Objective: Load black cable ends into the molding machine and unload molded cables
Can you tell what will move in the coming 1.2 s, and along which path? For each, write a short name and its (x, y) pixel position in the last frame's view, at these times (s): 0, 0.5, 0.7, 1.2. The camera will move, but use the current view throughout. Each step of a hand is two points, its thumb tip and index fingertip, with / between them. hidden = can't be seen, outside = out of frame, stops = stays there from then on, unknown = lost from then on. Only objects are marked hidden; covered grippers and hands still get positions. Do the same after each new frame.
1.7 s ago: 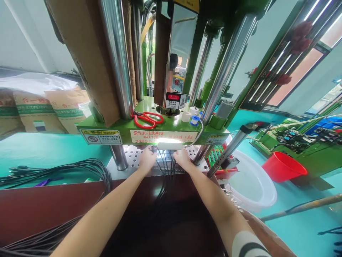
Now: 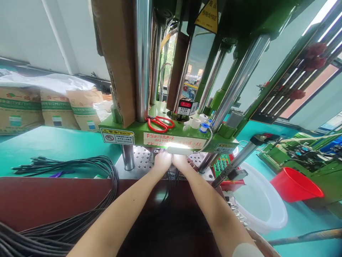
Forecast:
left hand: (170, 155)/(171, 155) (170, 152)/(171, 153) (171, 162)/(170, 156) (171, 158)/(169, 153)
right hand: (172, 152)/(170, 153) (173, 150)/(169, 152) (172, 160)/(172, 156) (171, 156)/(172, 154)

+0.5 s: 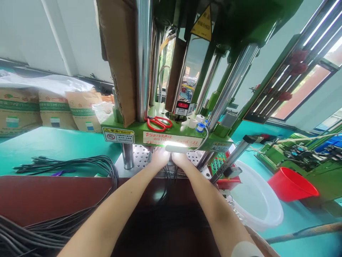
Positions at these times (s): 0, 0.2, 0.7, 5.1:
bunch of black cables: (170, 182) (170, 180) (169, 180) (175, 190)
left hand: (169, 151)/(169, 152) (170, 161)/(169, 155) (170, 157)/(167, 152) unknown
right hand: (171, 149)/(168, 151) (171, 159)/(170, 155) (170, 155)/(171, 153) (226, 256)/(221, 239)

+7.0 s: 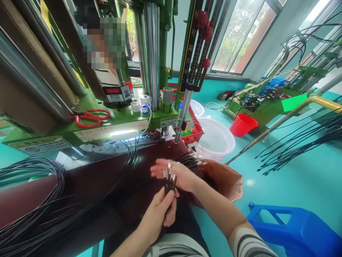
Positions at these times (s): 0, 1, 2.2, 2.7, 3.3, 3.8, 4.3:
metal fixture bar: hidden (148, 143) (167, 155) (166, 154) (167, 155) (165, 156) (164, 157)
bunch of black cables: (169, 193) (147, 183) (160, 197) stops
left hand: (174, 189)/(177, 196) (156, 165)/(158, 170) (176, 171)/(172, 178) (175, 171)/(171, 179) (172, 170)/(168, 172) (165, 166)/(164, 170) (168, 166)/(163, 172)
right hand: (168, 168)/(155, 162) (156, 145)/(153, 141) (178, 164)/(171, 158) (175, 167)/(170, 159) (177, 165)/(171, 159) (175, 167)/(170, 160) (176, 168)/(169, 161)

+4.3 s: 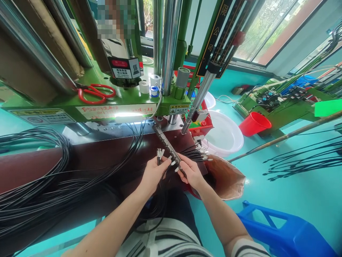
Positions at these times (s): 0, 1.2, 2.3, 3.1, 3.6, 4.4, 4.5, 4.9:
metal fixture bar: (169, 148) (166, 150) (168, 151) (166, 150) (164, 150) (162, 153) (162, 152) (206, 160)
bunch of black cables: (160, 189) (159, 192) (160, 193) (159, 190) (154, 188) (153, 190) (153, 191) (173, 189)
left hand: (172, 158)/(167, 163) (164, 156)/(160, 161) (157, 165)/(155, 167) (157, 153)/(156, 157) (152, 148)/(151, 155) (150, 146)/(149, 156) (151, 146)/(149, 156) (153, 106)/(159, 115)
right hand: (180, 161)/(174, 152) (179, 163)/(172, 155) (179, 163)/(173, 154) (179, 163)/(173, 155) (177, 165)/(171, 155) (175, 169)/(170, 157) (175, 169)/(170, 157) (210, 182)/(208, 169)

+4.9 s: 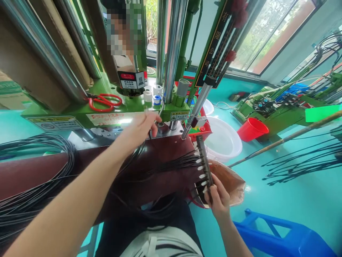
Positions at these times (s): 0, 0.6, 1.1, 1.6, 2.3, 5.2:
metal fixture bar: (205, 164) (194, 162) (152, 154) (140, 153) (142, 153) (145, 145)
bunch of black cables: (135, 155) (135, 155) (135, 155) (135, 155) (135, 155) (138, 143)
bunch of black cables: (174, 193) (173, 188) (156, 184) (150, 184) (152, 177) (158, 172)
left hand: (157, 113)/(162, 122) (180, 155)/(182, 159) (121, 170)/(127, 167) (97, 173)/(105, 169) outside (143, 133)/(144, 131)
right hand: (210, 185)/(207, 173) (206, 177)/(200, 166) (174, 152)/(168, 151) (164, 147)/(163, 145) (166, 146)/(166, 145) (138, 112)/(138, 112)

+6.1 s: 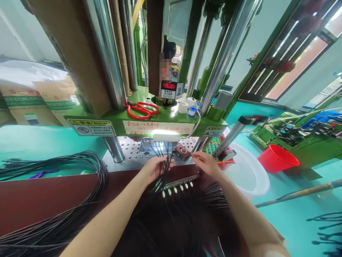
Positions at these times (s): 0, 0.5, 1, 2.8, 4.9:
metal fixture bar: (180, 182) (180, 182) (180, 182) (173, 191) hidden
bunch of black cables: (163, 171) (163, 168) (174, 177) hidden hidden
bunch of black cables: (182, 213) (182, 213) (182, 213) (180, 225) (168, 169)
left hand: (167, 158)/(170, 157) (166, 154)/(169, 151) (176, 159)/(182, 160) (113, 173)/(115, 177) (161, 142)/(159, 144)

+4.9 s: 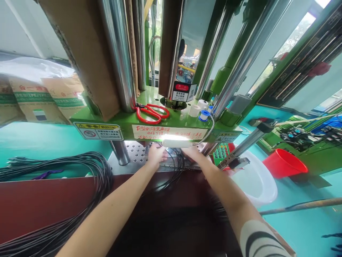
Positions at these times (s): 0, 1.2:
left hand: (168, 145)/(165, 147) (160, 146)/(160, 144)
right hand: (178, 143)/(178, 144) (175, 142)/(172, 140)

